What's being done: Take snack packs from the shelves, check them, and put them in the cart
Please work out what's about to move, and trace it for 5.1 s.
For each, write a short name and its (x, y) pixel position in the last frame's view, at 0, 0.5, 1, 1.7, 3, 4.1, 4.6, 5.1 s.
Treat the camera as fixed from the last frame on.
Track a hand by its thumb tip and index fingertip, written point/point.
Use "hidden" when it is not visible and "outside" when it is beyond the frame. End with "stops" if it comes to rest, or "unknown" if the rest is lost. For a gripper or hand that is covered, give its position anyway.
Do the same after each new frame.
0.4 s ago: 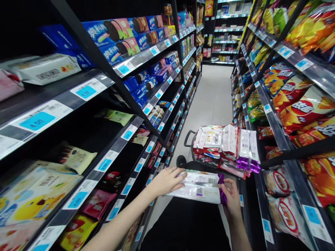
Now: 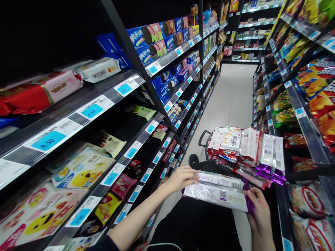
white and purple blueberry cookie pack: (217, 190) (225, 191) (220, 188) (206, 190) (205, 200) (216, 200) (219, 202) (213, 190)
left hand: (198, 183)/(198, 179) (200, 181)/(201, 179) (200, 185)/(201, 175) (192, 183)/(192, 183) (187, 187)/(187, 189) (190, 182)/(189, 183) (188, 182)/(186, 191) (179, 181)/(182, 181)
right hand: (248, 191)/(252, 191) (253, 192)/(256, 190) (231, 189)/(233, 183) (203, 182)/(197, 183) (194, 188)/(198, 193) (250, 207)/(252, 200) (257, 207)/(254, 208) (255, 207)/(251, 202)

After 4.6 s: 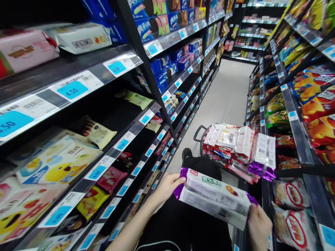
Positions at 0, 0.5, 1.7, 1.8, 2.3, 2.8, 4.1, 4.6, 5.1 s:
white and purple blueberry cookie pack: (215, 197) (210, 186) (214, 189) (216, 187) (208, 196) (207, 198) (216, 192) (210, 183) (212, 186)
left hand: (186, 177)/(183, 186) (175, 177)/(178, 176) (180, 172)/(179, 177) (178, 175)/(180, 176) (178, 189)/(177, 183) (179, 182)/(180, 185) (176, 172)/(178, 179) (181, 174)/(177, 177) (182, 169)/(181, 177)
right hand: (251, 202)/(246, 201) (250, 201)/(245, 196) (249, 196)/(249, 195) (252, 201)/(253, 200) (246, 212)/(243, 209) (238, 200)/(236, 199) unknown

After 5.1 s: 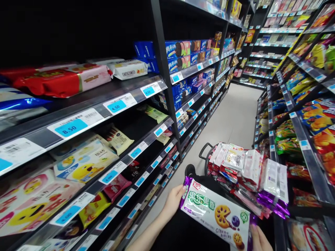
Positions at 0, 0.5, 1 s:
white and purple blueberry cookie pack: (217, 213) (230, 208) (263, 172)
left hand: (188, 186)/(185, 196) (200, 172)/(201, 178) (252, 187)/(249, 170)
right hand: (249, 223)/(246, 225) (253, 226)/(254, 213) (260, 180)/(263, 183)

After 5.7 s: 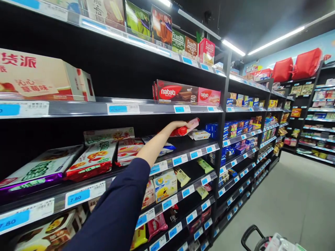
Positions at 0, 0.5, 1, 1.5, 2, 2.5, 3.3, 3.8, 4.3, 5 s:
red and pink strawberry pastry pack: (185, 128) outside outside outside outside outside outside outside outside outside
left hand: (192, 124)/(188, 128) outside outside outside outside outside outside outside outside outside

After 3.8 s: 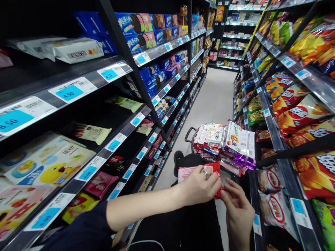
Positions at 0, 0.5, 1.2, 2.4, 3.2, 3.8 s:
red and pink strawberry pastry pack: (199, 181) (198, 184) (201, 184) (201, 185) (201, 183) (194, 195)
left hand: (215, 183)/(213, 181) (209, 191)/(211, 185) (202, 184)/(205, 182) (196, 180)/(195, 181) (180, 188)/(179, 191) (177, 191)/(173, 201)
right hand: (222, 193)/(225, 187) (220, 184)/(219, 184) (222, 183)/(220, 184) (203, 185)/(202, 180) (188, 188)/(185, 187) (194, 187)/(191, 188)

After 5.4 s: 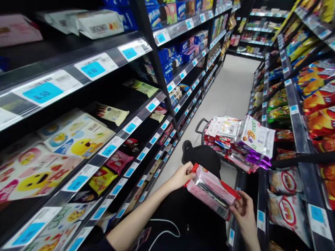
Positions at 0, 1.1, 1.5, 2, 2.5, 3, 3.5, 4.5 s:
red and pink strawberry pastry pack: (212, 192) (214, 184) (211, 182) (218, 179) (210, 193) (214, 193) (234, 182) (269, 141)
left hand: (196, 174)/(195, 173) (196, 159)/(196, 167) (191, 162)/(192, 166) (183, 170)/(189, 168) (189, 174)/(188, 177) (189, 167)/(190, 175) (216, 156)/(214, 164) (211, 174)/(205, 177)
right hand: (231, 204)/(238, 192) (241, 178)/(233, 180) (241, 181)/(236, 178) (247, 198)/(243, 192) (232, 194)/(230, 195) (246, 198)/(236, 197) (263, 193)/(255, 180) (274, 145)/(271, 150)

